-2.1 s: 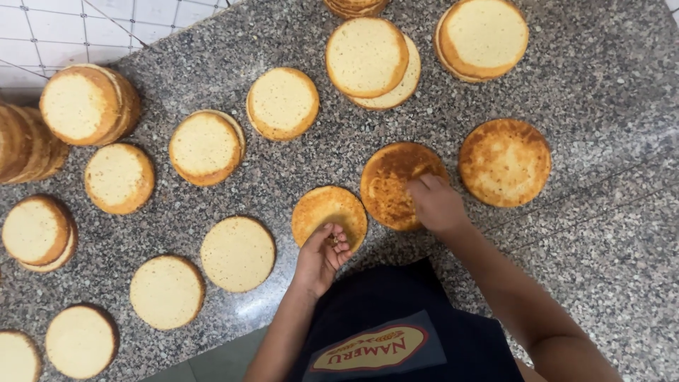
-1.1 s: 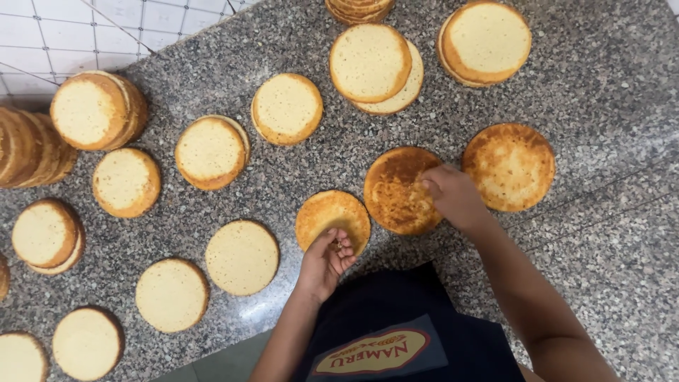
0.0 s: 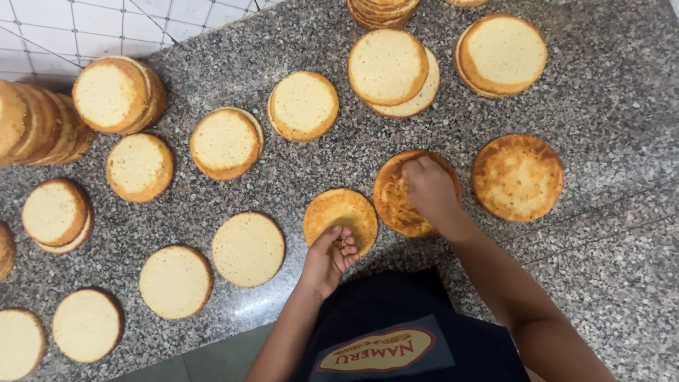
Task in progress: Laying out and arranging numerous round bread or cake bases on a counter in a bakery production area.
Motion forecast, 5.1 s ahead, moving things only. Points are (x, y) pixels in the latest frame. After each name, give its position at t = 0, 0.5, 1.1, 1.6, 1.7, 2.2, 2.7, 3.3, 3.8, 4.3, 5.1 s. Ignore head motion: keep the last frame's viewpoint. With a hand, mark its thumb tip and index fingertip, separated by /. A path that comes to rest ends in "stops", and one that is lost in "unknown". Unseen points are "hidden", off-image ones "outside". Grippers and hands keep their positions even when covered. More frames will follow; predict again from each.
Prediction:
right hand: (408, 174)/(408, 172) (399, 166)/(400, 165) (410, 153)/(408, 155) (404, 158)/(408, 156) (400, 163)/(406, 159) (406, 157)/(407, 154) (414, 164)/(409, 164) (416, 155)/(413, 156) (421, 154)/(419, 153) (423, 177)/(425, 172) (431, 172)/(427, 166)

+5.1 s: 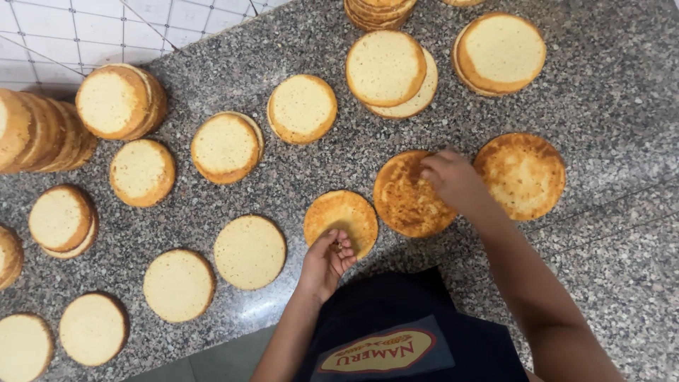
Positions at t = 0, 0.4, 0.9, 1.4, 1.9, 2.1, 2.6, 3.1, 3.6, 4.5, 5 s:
left hand: (334, 232)/(343, 237) (334, 231)/(343, 237) (333, 231)/(343, 237) (333, 231)/(343, 237) (335, 232)/(344, 237) (335, 234)/(344, 240) (340, 232)/(357, 234) (329, 232)/(339, 239) stops
right hand: (426, 170)/(421, 164) (424, 166)/(422, 161) (417, 166)/(418, 165) (417, 158)/(418, 153) (429, 169)/(428, 166) (428, 166)/(428, 163) (358, 257)/(348, 251) (394, 198)/(390, 185) (401, 209)/(399, 205) (410, 221)/(406, 222) (410, 220)/(406, 219)

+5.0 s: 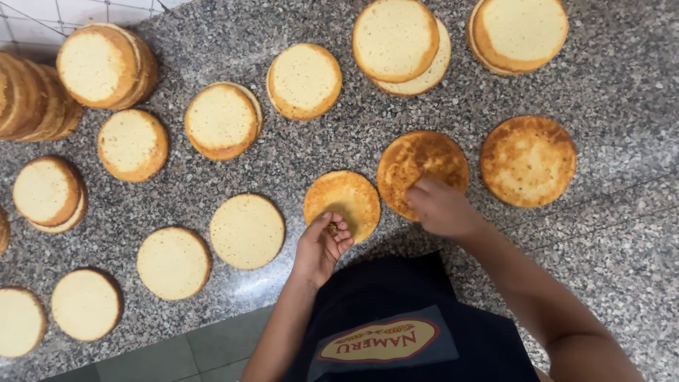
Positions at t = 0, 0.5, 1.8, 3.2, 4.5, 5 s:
left hand: (327, 214)/(337, 220) (331, 215)/(341, 221) (341, 212)/(350, 218) (340, 213)/(351, 219) (362, 209)/(371, 214) (354, 207)/(364, 215)
right hand: (415, 201)/(411, 200) (404, 178)/(403, 174) (453, 181)/(456, 181) (467, 173)/(466, 174) (388, 231)/(387, 225) (451, 151)/(460, 143)

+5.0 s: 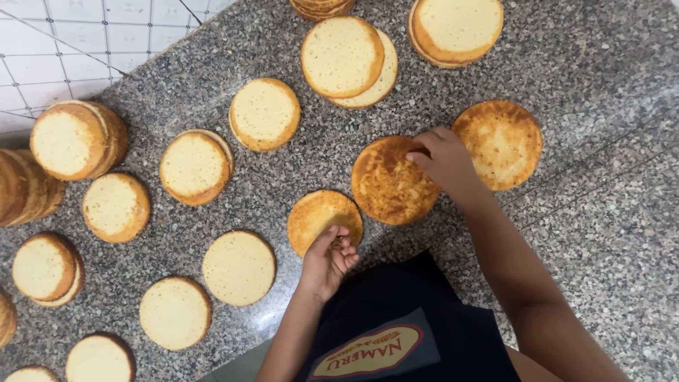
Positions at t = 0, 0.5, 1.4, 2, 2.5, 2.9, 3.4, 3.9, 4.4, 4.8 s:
left hand: (332, 228)/(343, 234) (330, 228)/(342, 232) (330, 226)/(345, 226) (340, 231)/(352, 228) (345, 233)/(357, 230) (341, 230)/(351, 231) stops
right hand: (412, 156)/(419, 146) (413, 146)/(414, 141) (351, 240)/(348, 233) (356, 259)/(358, 254) (361, 252)/(350, 247) (501, 151)/(497, 146) (508, 150)/(504, 155) (507, 115)/(510, 113) (552, 136)/(551, 132) (541, 129)/(547, 129)

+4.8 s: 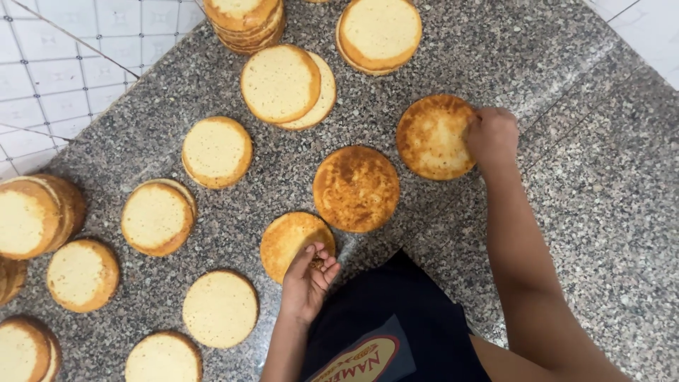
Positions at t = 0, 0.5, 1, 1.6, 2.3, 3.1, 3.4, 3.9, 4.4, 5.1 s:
round cake base with a pale cut side and a speckled golden side: (220, 309) (220, 309) (220, 309) (220, 309) (220, 309) (220, 309) (220, 309) (217, 323) (189, 339) (210, 329)
small golden round cake base: (297, 247) (297, 247) (297, 247) (297, 247) (297, 247) (264, 281) (238, 305) (224, 323) stops
left hand: (309, 248)/(320, 246) (308, 249)/(318, 248) (306, 249)/(317, 247) (308, 258)/(322, 258) (229, 346)/(240, 337) outside outside outside stops
right hand: (473, 118)/(478, 117) (472, 117)/(477, 117) (457, 149)/(454, 149) (375, 229)/(368, 225) (234, 381)/(229, 376) (262, 275)/(256, 233) (250, 290)/(240, 250) (202, 328)/(187, 290) outside/(198, 370) (220, 315)/(206, 298)

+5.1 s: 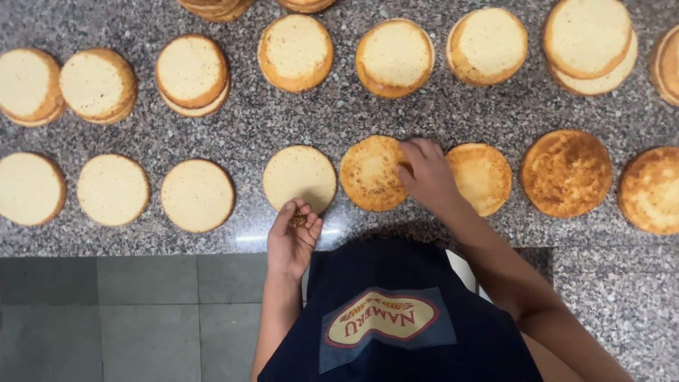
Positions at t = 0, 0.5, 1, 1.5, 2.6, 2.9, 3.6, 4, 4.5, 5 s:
left hand: (290, 204)/(299, 203) (295, 206)/(304, 205) (296, 207)/(305, 206) (297, 207)/(306, 206) (301, 209)/(309, 208) stops
right hand: (397, 169)/(400, 147) (384, 186)/(382, 180) (393, 180)/(391, 178) (390, 181)/(389, 174) (386, 202)/(388, 175) (389, 190)/(390, 172) (394, 189)/(388, 179) (398, 190)/(394, 176) (396, 190)/(396, 177) (401, 178)/(395, 172)

